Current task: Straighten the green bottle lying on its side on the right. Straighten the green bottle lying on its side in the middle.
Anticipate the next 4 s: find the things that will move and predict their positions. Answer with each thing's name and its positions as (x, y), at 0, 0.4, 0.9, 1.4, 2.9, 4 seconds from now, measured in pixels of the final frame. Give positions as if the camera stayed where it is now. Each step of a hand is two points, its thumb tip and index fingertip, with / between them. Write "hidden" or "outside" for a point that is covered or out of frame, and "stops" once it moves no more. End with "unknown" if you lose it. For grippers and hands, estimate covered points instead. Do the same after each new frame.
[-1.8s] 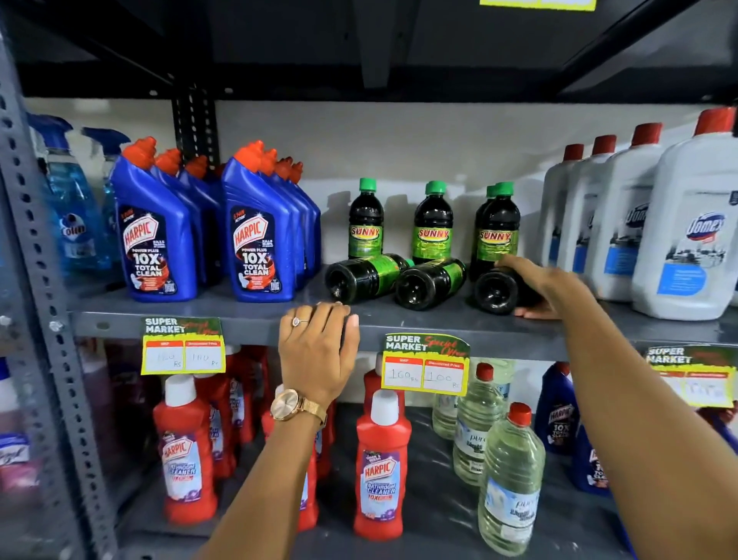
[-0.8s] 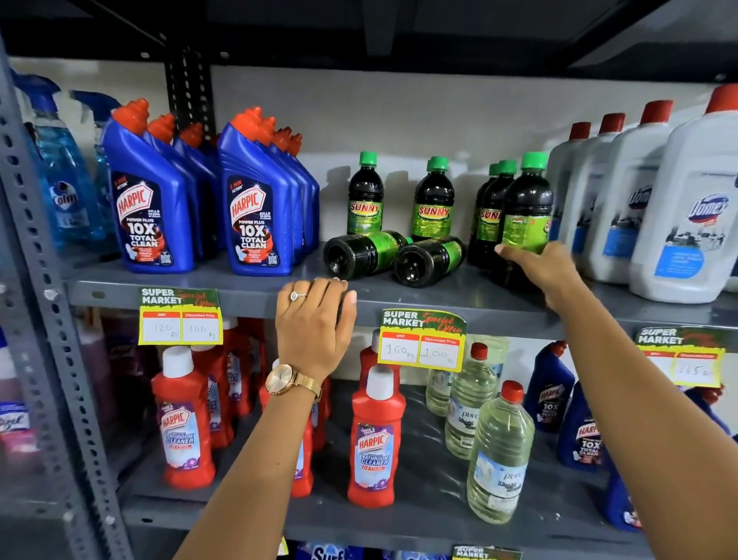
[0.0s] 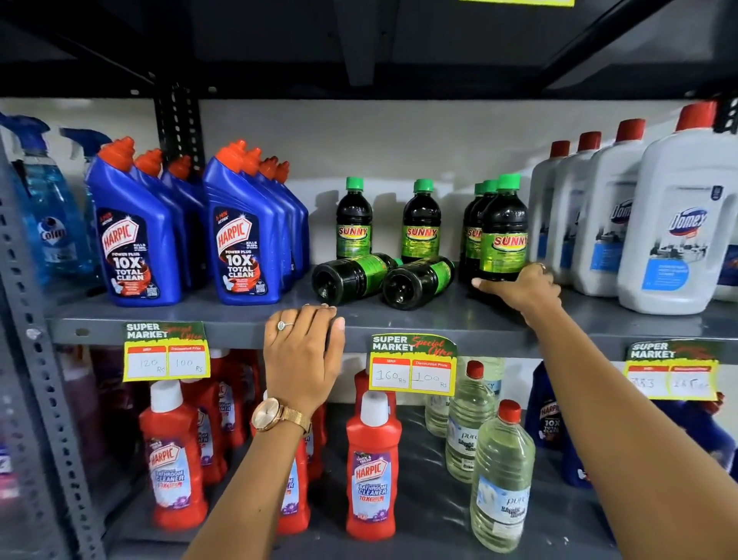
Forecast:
dark Sunny bottle with green cap: (417, 282) (417, 282) (417, 282) (417, 282) (422, 240) (427, 240)
right hand: (471, 281)/(535, 269) (474, 278)/(522, 271) (475, 271)/(554, 257) (474, 285)/(527, 274) (402, 264)/(440, 275) (406, 287)/(433, 270)

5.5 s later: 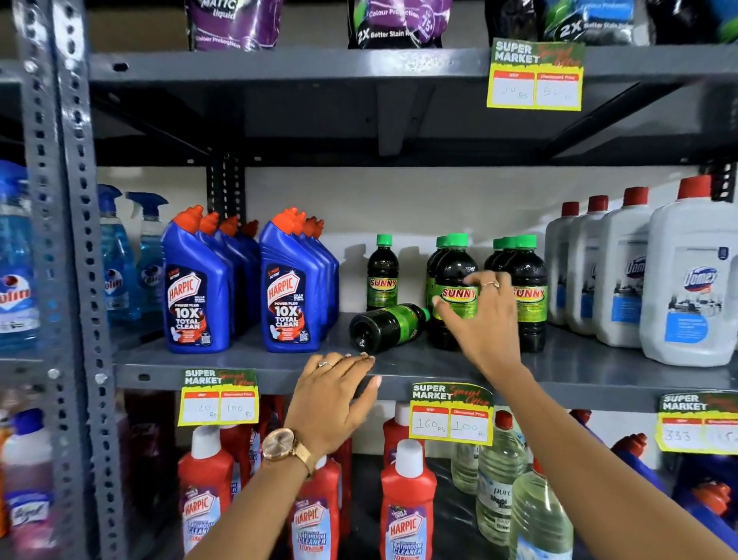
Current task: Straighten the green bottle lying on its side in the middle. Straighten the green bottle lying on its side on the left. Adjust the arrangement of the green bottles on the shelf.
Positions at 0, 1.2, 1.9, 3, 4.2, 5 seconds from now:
dark Sunny bottle with green cap: (389, 327) (369, 290) (384, 290) stops
left hand: (376, 377)/(370, 366) (353, 373)/(345, 367) (354, 373)/(348, 366) (355, 373)/(350, 366) (401, 341)/(365, 315) (397, 339)/(361, 316)
right hand: (434, 298)/(461, 286) (357, 311)/(395, 312) (368, 321)/(395, 310) (363, 332)/(392, 320) (433, 338)/(457, 316) (436, 339)/(454, 318)

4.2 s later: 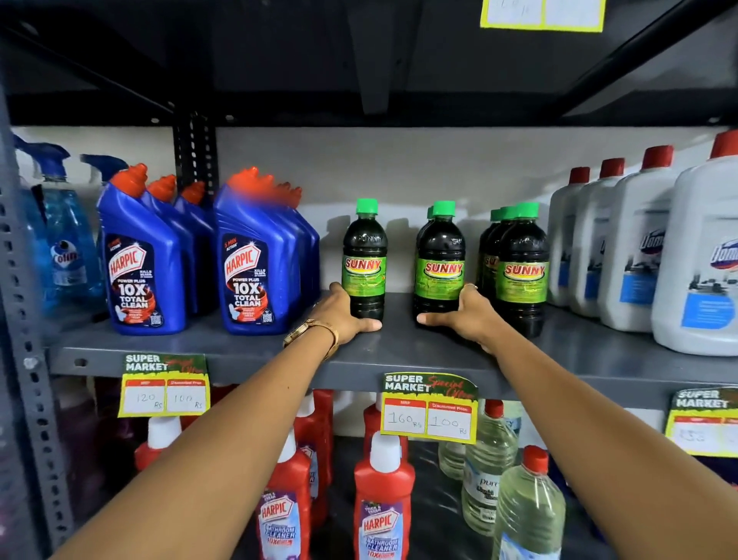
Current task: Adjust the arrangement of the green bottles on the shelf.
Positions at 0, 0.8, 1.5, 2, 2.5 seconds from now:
left hand: (381, 323)/(343, 294) (378, 321)/(340, 295) (380, 324)/(318, 271) stops
right hand: (417, 320)/(445, 296) (420, 322)/(443, 298) (497, 278)/(554, 263) (493, 318)/(530, 303) (503, 318)/(534, 301)

